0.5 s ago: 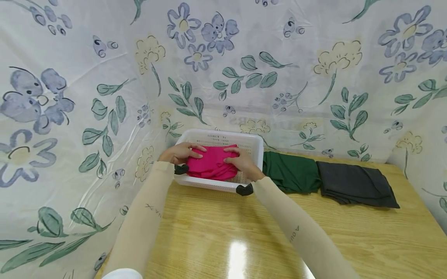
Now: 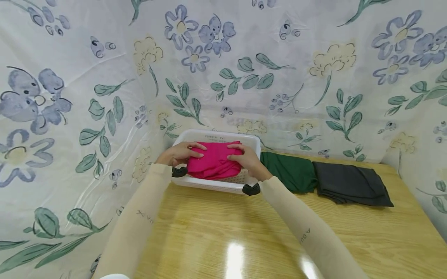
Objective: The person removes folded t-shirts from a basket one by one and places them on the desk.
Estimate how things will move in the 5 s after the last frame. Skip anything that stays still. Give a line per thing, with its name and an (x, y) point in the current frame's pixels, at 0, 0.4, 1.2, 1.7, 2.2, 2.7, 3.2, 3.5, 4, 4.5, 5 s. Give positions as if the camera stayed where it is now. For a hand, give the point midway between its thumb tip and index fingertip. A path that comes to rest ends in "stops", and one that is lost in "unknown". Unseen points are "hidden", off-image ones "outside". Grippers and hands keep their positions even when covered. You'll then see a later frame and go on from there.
folded pink t-shirt: (214, 160) (217, 158) (235, 157) (247, 158) (259, 161) (273, 167) (289, 177) (297, 183) (309, 191) (317, 200) (324, 209)
left hand: (194, 152) (197, 151) (212, 149) (222, 150) (233, 154) (246, 160) (261, 169) (268, 174) (280, 182) (287, 191) (294, 200)
right hand: (216, 151) (220, 148) (239, 148) (250, 149) (263, 152) (277, 158) (293, 168) (301, 175) (312, 184) (319, 193) (324, 199)

